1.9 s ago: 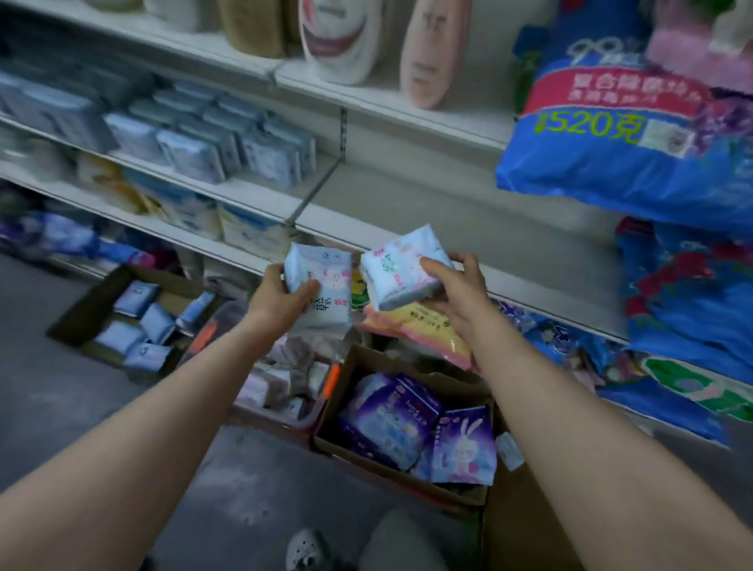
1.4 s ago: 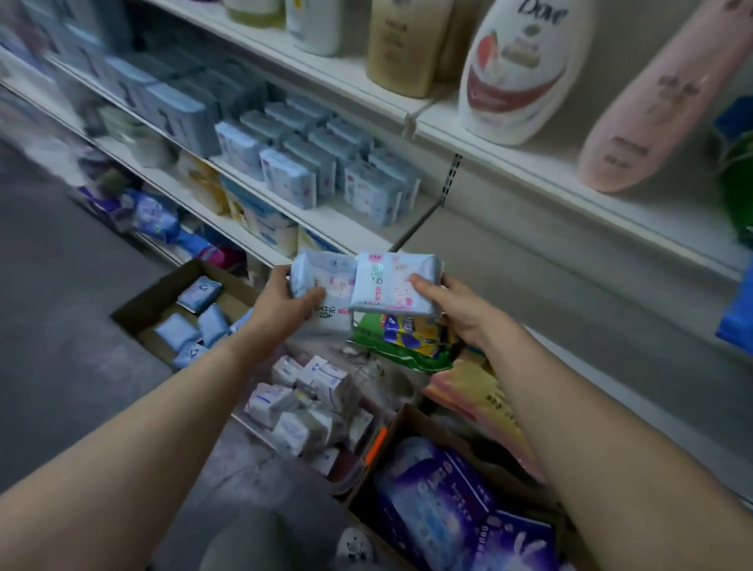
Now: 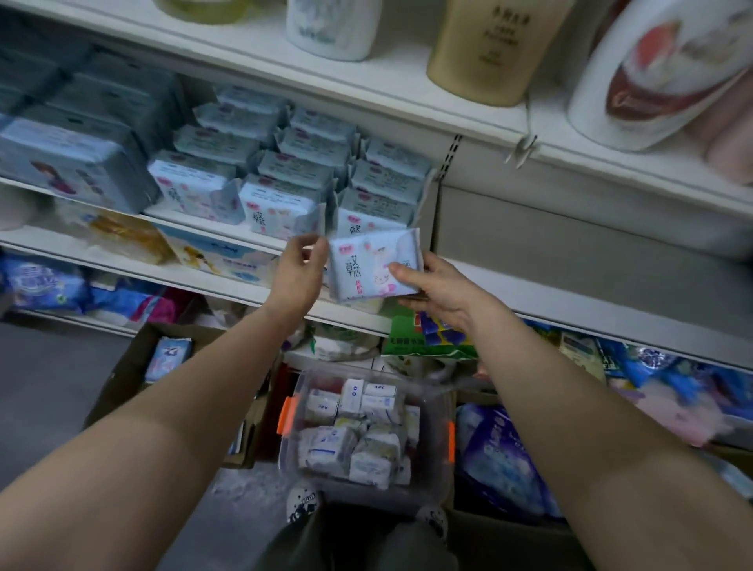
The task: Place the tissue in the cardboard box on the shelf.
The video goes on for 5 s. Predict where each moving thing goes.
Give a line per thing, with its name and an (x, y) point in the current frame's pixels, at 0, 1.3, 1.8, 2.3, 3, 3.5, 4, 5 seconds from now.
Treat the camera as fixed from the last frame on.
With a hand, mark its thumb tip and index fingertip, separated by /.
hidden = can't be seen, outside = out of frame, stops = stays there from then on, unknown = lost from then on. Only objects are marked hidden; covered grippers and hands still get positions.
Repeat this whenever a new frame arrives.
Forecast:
light blue tissue pack: (375, 264) (372, 233) stops
light blue tissue pack: (686, 483) (686, 483) (686, 483) (686, 483) (686, 483) (686, 483) (690, 489) (658, 505)
light blue tissue pack: hidden hidden (722, 475) (722, 475) (722, 475) (722, 475) (716, 475) (715, 521)
left hand: (324, 241)/(322, 242) (348, 261)/(330, 240) (527, 326)/(529, 302) outside outside outside (701, 503)/(698, 466) (684, 511)/(660, 483)
right hand: (389, 272)/(391, 260) (400, 261)/(423, 238) (577, 356)/(583, 329) outside outside outside (726, 494)/(730, 466) (728, 523)/(725, 525)

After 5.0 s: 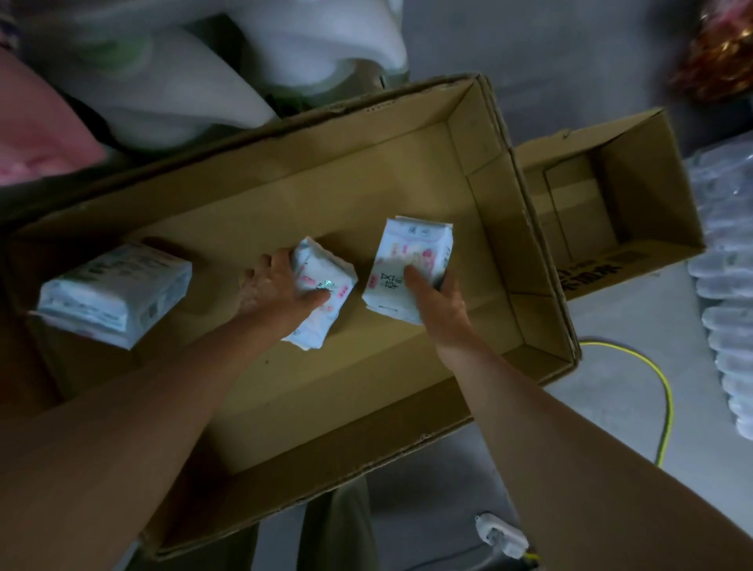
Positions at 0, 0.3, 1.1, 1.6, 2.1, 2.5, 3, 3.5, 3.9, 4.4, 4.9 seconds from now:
light blue tissue pack: (318, 292) (314, 292) (285, 353) outside hidden hidden hidden hidden hidden hidden hidden
light blue tissue pack: (408, 270) (406, 272) (381, 337) (132, 476) hidden hidden hidden hidden hidden hidden hidden
left hand: (327, 293)/(289, 258) (312, 289)/(291, 252) (282, 358)/(235, 302) unknown
right hand: (407, 272)/(423, 269) (383, 288)/(440, 221) (383, 324)/(408, 306) unknown

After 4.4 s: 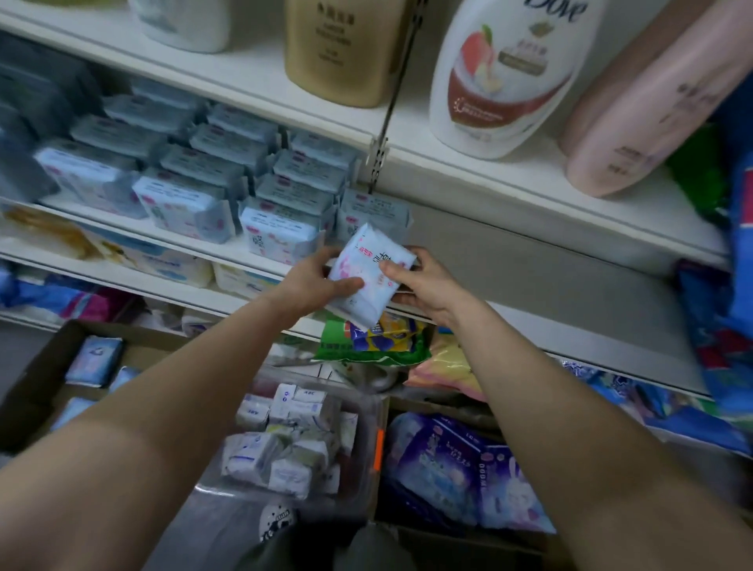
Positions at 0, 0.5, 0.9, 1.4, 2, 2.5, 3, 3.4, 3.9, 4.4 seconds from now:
light blue tissue pack: (369, 274) (382, 284) (383, 278) (366, 247) stops
light blue tissue pack: (550, 477) (550, 477) (550, 477) (550, 477) (550, 477) (550, 477) (550, 477) (550, 477) (545, 471) (581, 503)
left hand: (360, 283)/(348, 257) (360, 289)/(358, 274) (360, 291)/(354, 243) (348, 287)/(339, 255) (454, 328)/(461, 310) (694, 499)/(700, 479) (624, 527)/(626, 501) (560, 500)/(566, 478) (549, 478)/(544, 468) (552, 482)/(539, 470)
right hand: (381, 266)/(392, 257) (377, 300)/(378, 297) (393, 301)/(400, 279) (386, 260)/(399, 228) (506, 349)/(517, 314) (748, 542)/(746, 502) outside/(694, 542) (604, 525)/(604, 497) (543, 493)/(552, 461) (583, 507)/(582, 506)

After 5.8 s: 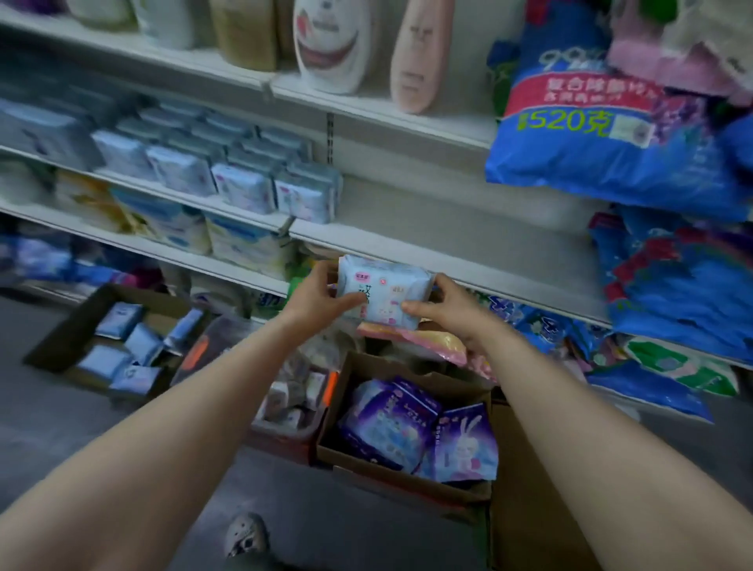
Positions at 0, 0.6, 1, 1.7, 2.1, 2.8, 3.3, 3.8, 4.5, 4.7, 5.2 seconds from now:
light blue tissue pack: (304, 198) (304, 198) (304, 198) (304, 198) (304, 198) (304, 198) (300, 201) (302, 207) (186, 132) (182, 130) (176, 124)
light blue tissue pack: (315, 175) (315, 175) (315, 175) (315, 175) (315, 175) (315, 175) (311, 171) (328, 187) (257, 142) (241, 137) (228, 136)
light blue tissue pack: (384, 292) (295, 231) (263, 198) (129, 115) (134, 118) (124, 119) stops
left hand: (365, 301)/(343, 277) (268, 229)/(257, 211) (234, 194)/(224, 175) (95, 116)/(89, 97) (107, 132)/(96, 112) (236, 175)/(245, 162) (286, 199)/(300, 174) (284, 213)/(295, 192) (174, 130)/(185, 107) (162, 123)/(186, 103) (159, 126)/(181, 107)
right hand: (404, 311)/(413, 289) (302, 241)/(323, 216) (255, 211)/(274, 178) (122, 118)/(153, 100) (135, 132)/(148, 120) (287, 194)/(297, 167) (314, 174)/(319, 163) (324, 194)/(346, 183) (259, 153)/(279, 141) (249, 147)/(266, 129) (246, 147)/(253, 127)

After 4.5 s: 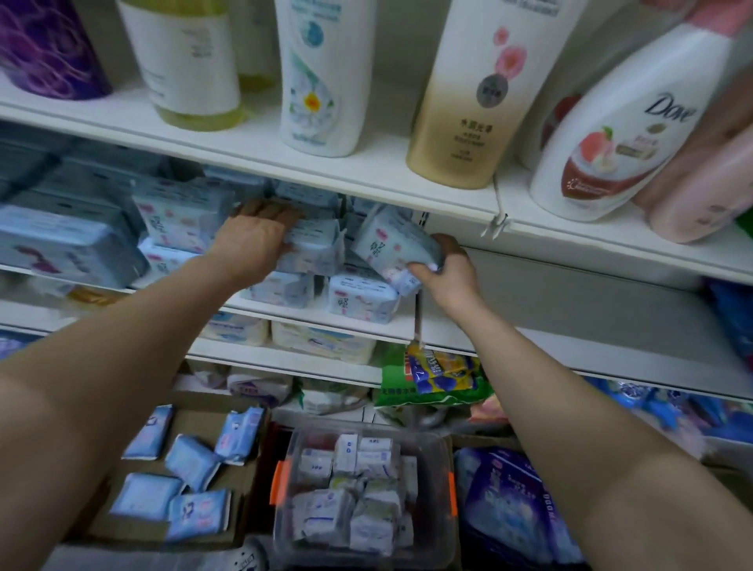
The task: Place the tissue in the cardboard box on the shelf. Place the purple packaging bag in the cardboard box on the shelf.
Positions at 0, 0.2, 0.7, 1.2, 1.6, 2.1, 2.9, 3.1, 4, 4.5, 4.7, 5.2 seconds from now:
light blue tissue pack: (304, 245) (300, 243) (296, 239) (298, 238) (297, 236) (274, 231) stops
light blue tissue pack: (397, 247) (378, 243) (370, 248) (372, 250) (371, 249) (365, 251) stops
purple rabbit-print bag: (508, 504) (508, 504) (508, 504) (508, 504) (508, 504) (508, 504) (508, 504) (508, 504) (517, 499) (532, 502) (547, 483) (568, 386)
purple rabbit-print bag: (573, 517) (573, 517) (573, 517) (573, 517) (573, 517) (573, 517) (573, 517) (573, 517) (586, 509) (606, 525) (620, 505) (674, 391)
left hand: (285, 243)/(294, 206) (266, 234)/(292, 199) (259, 237)/(281, 202) (278, 239)/(286, 200) (274, 232)/(292, 195) (421, 302)/(435, 280) (540, 524)/(546, 494) (520, 535)/(519, 504) (510, 504)/(494, 485) (518, 504)/(497, 473) (520, 487)/(503, 464) (540, 414)/(516, 393)
right hand: (409, 266)/(426, 243) (393, 258)/(407, 227) (389, 259)/(389, 226) (399, 263)/(393, 226) (396, 267)/(404, 218) (514, 345)/(495, 300) (592, 533)/(583, 501) (580, 543)/(579, 507) (604, 522)/(604, 480) (622, 528)/(608, 495) (647, 510)/(620, 472) (669, 389)/(678, 361)

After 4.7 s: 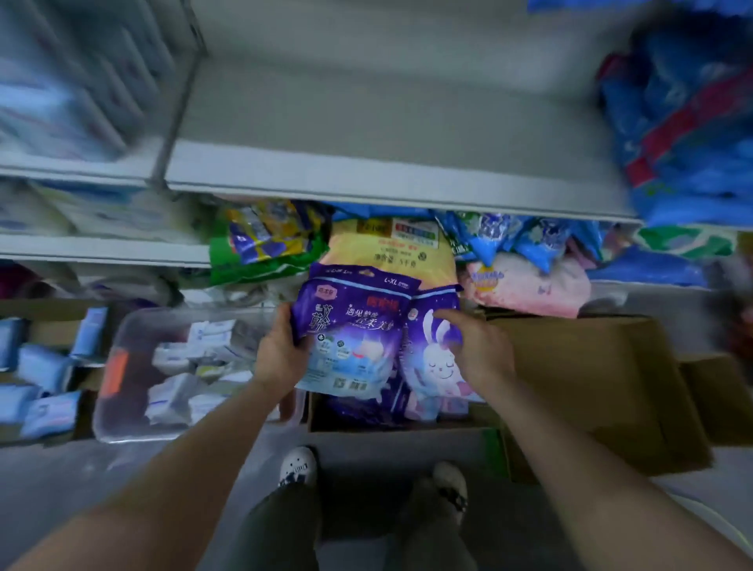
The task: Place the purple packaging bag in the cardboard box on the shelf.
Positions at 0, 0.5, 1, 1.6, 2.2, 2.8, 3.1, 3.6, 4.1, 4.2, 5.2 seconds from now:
purple rabbit-print bag: (353, 332) (279, 186) (233, 131) (245, 75) (238, 3) outside outside (183, 6) (215, 37) (234, 26) outside
purple rabbit-print bag: (438, 345) (424, 175) (303, 28) outside hidden hidden hidden outside outside outside hidden
left hand: (309, 337)/(296, 317) (234, 227)/(200, 204) (177, 146)/(150, 112) (194, 81)/(167, 48) (224, 94)/(172, 22) (226, 96)/(181, 35) (229, 97)/(183, 33) (264, 88)/(190, 28) (183, 70)/(162, 46) (196, 60)/(170, 34) (216, 83)/(152, 28)
right hand: (458, 344)/(436, 310) (444, 183)/(445, 136) (327, 43)/(318, 7) outside (262, 66)/(298, 10) (279, 51)/(303, 14) (285, 69)/(307, 42) (265, 118)/(243, 97) (266, 89)/(276, 48) (275, 89)/(279, 67) (297, 74)/(328, 29)

